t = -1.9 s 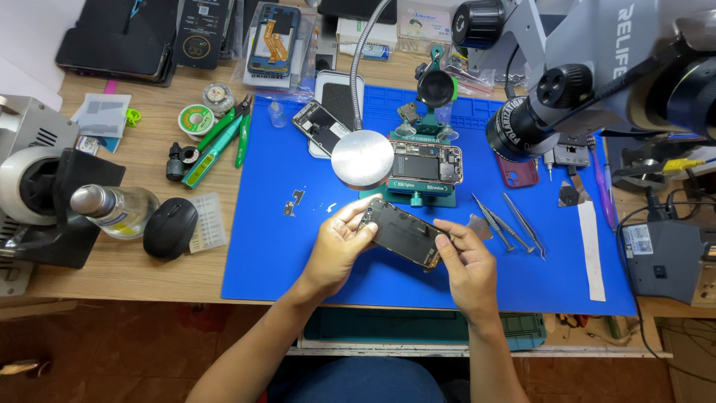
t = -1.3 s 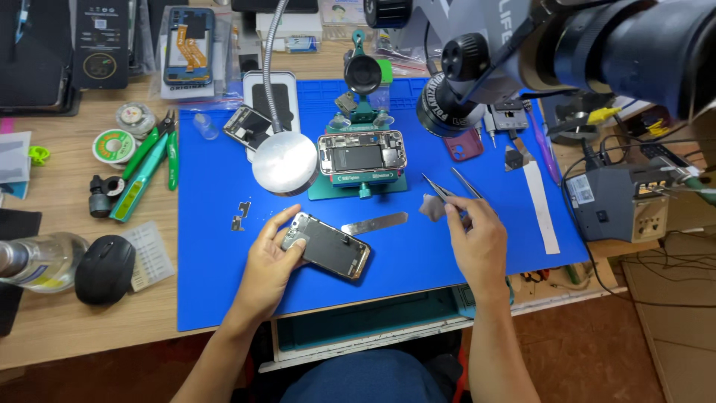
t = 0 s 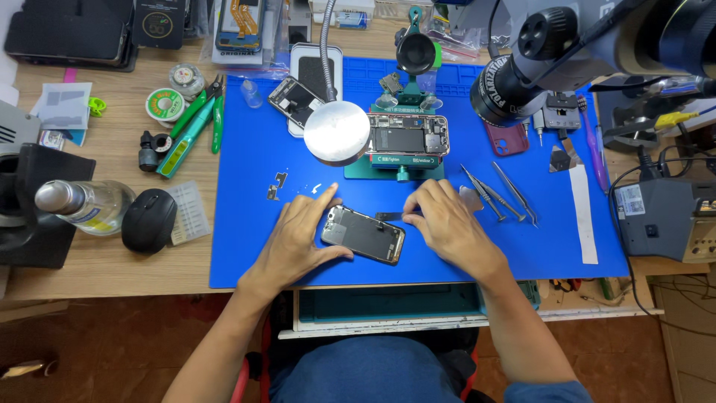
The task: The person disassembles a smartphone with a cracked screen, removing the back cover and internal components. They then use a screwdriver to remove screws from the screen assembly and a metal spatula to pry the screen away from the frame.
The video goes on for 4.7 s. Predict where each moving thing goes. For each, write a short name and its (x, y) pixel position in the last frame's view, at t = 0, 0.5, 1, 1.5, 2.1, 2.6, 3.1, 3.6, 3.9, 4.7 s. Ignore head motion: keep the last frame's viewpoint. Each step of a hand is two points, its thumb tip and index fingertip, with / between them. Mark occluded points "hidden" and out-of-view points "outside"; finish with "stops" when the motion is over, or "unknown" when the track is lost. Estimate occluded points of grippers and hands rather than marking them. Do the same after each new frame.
black phone screen assembly: (364, 235) (380, 230) stops
flat metal spatula: (401, 216) (465, 221) (411, 234) (386, 233) (380, 221) (379, 217) (378, 214) (379, 212) (384, 214) (446, 221)
left hand: (352, 255)/(337, 185) (373, 254)/(349, 191) (346, 211)/(348, 205) (349, 211)/(350, 209) (348, 208)/(350, 207) (350, 219)/(350, 207) (351, 249)/(342, 211) (352, 250)/(344, 211) (318, 194)/(314, 174) (255, 95)/(245, 84)
right hand: (408, 218)/(409, 210) (461, 224)/(453, 221) (411, 248)/(405, 230) (391, 233)/(382, 220) (389, 221)/(378, 211) (389, 217)/(379, 208) (386, 219)/(379, 205) (385, 216)/(379, 204) (390, 219)/(384, 204) (450, 232)/(452, 208)

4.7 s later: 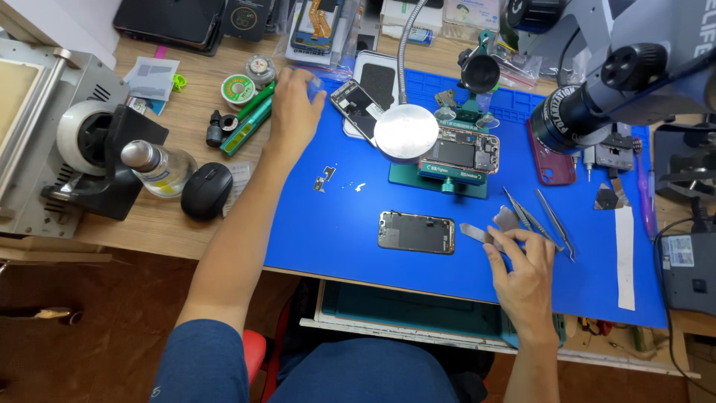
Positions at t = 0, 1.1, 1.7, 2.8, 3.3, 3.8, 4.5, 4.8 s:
flat metal spatula: (486, 237) (501, 243) (489, 233) (430, 228) (425, 228) stops
small clear dropper bottle: (313, 88) (435, 228) (384, 212) (367, 206) stops
left hand: (321, 91)/(313, 80) (390, 254)/(395, 199) (388, 223)/(395, 198) (369, 211)/(387, 195) (367, 218)/(387, 199) stops
right hand: (487, 250)/(493, 226) (426, 235)/(431, 215) (478, 235)/(476, 224) (423, 232)/(424, 215) (420, 232)/(421, 217) stops

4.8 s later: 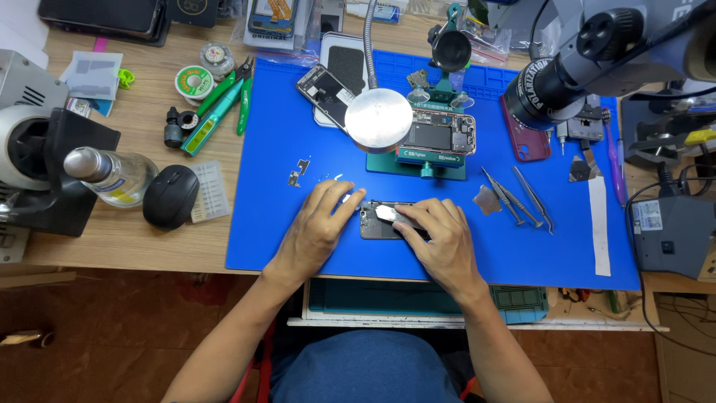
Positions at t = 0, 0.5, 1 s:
left hand: (348, 211)/(363, 192) (347, 210)/(364, 194) (345, 201)/(352, 177)

